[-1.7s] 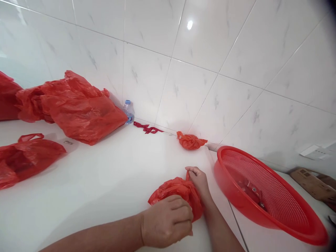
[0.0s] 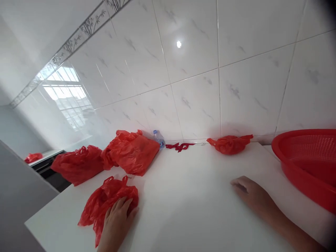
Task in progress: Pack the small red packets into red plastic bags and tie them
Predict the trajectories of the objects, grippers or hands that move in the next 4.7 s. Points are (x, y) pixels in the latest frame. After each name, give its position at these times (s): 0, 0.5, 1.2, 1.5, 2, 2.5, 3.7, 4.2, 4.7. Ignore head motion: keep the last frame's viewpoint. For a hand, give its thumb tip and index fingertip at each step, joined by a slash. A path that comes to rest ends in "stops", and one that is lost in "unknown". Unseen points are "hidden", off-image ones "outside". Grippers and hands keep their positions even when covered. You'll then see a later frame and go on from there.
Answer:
red plastic bag: (117, 206) (126, 199) stops
red plastic bag: hidden hidden (127, 135) (124, 133) (121, 121) (127, 129) (140, 153) (157, 148) (164, 168)
left hand: (135, 206)/(133, 198) (129, 147)/(117, 139) (130, 137)/(121, 136) (122, 133)/(119, 131) (122, 119)/(120, 117) (124, 126)/(122, 124) (145, 160)/(146, 159) (159, 160)/(160, 160) (164, 181)/(165, 163)
right hand: (235, 186)/(232, 187) (235, 185)/(232, 187) (237, 180)/(234, 183) (237, 181)/(234, 183) (236, 181)/(234, 183) (236, 180)/(234, 184) (236, 181)/(234, 184) (225, 184)/(221, 169) (187, 186)/(177, 175)

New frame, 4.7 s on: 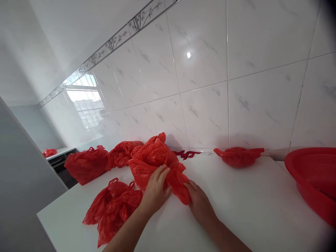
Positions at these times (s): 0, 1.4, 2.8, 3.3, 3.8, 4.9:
red plastic bag: (169, 175) (210, 187) (233, 196) (236, 206) (233, 246) (222, 214)
left hand: (168, 188)/(170, 169) (193, 179)/(195, 180) unknown
right hand: (191, 196)/(181, 184) (249, 224)/(232, 204) (244, 218)/(240, 210) unknown

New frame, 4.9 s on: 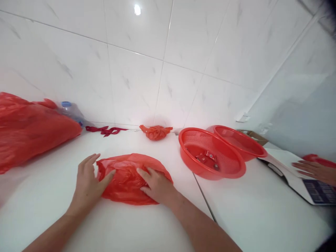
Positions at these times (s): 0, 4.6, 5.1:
left hand: (114, 168)/(99, 153) (99, 169)/(104, 171) (100, 170)/(105, 170)

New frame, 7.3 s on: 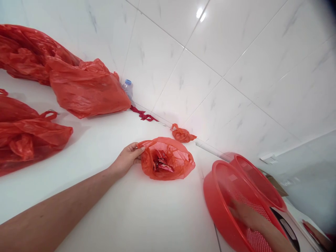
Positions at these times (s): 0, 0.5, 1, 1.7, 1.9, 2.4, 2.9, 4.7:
red plastic bag: (166, 159) (167, 159) (166, 159) (163, 159) (165, 160) (167, 160) (186, 156) (165, 152)
left hand: (147, 147)/(146, 150) (147, 148)/(148, 148) (147, 147)/(147, 149) (148, 147)/(149, 148) (148, 148)/(149, 150) (151, 146)/(147, 150) (167, 107)/(161, 109) (156, 143)/(156, 143)

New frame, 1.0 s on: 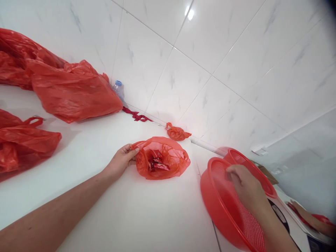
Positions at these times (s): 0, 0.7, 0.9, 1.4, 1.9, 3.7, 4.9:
red plastic bag: (161, 158) (157, 158) (160, 159) (162, 159) (179, 153) (159, 152) (164, 157)
left hand: (141, 148)/(141, 149) (141, 148)/(143, 149) (142, 148)/(143, 150) (144, 146)/(141, 151) (156, 107)/(151, 109) (150, 143)/(149, 143) (145, 141)/(148, 143)
right hand: (232, 172)/(226, 173) (174, 155)/(170, 155) (178, 160)/(180, 157) (187, 161)/(185, 153) (230, 146)/(229, 144) (181, 155)/(181, 149) (178, 157)/(175, 155)

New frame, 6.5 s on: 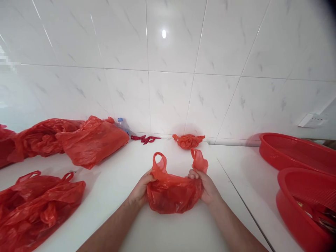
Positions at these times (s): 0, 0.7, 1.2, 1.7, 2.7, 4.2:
red plastic bag: (174, 190) (173, 202) (176, 200) (176, 197) (181, 200) (203, 206)
left hand: (160, 176)/(162, 176) (167, 175)/(163, 178) (171, 183)/(167, 168) (167, 177)/(171, 178) (172, 191)/(175, 191) (210, 247)/(203, 199)
right hand: (194, 168)/(198, 177) (179, 179)/(169, 173) (181, 172)/(187, 183) (188, 168)/(184, 176) (189, 181)/(182, 177) (203, 168)/(202, 166)

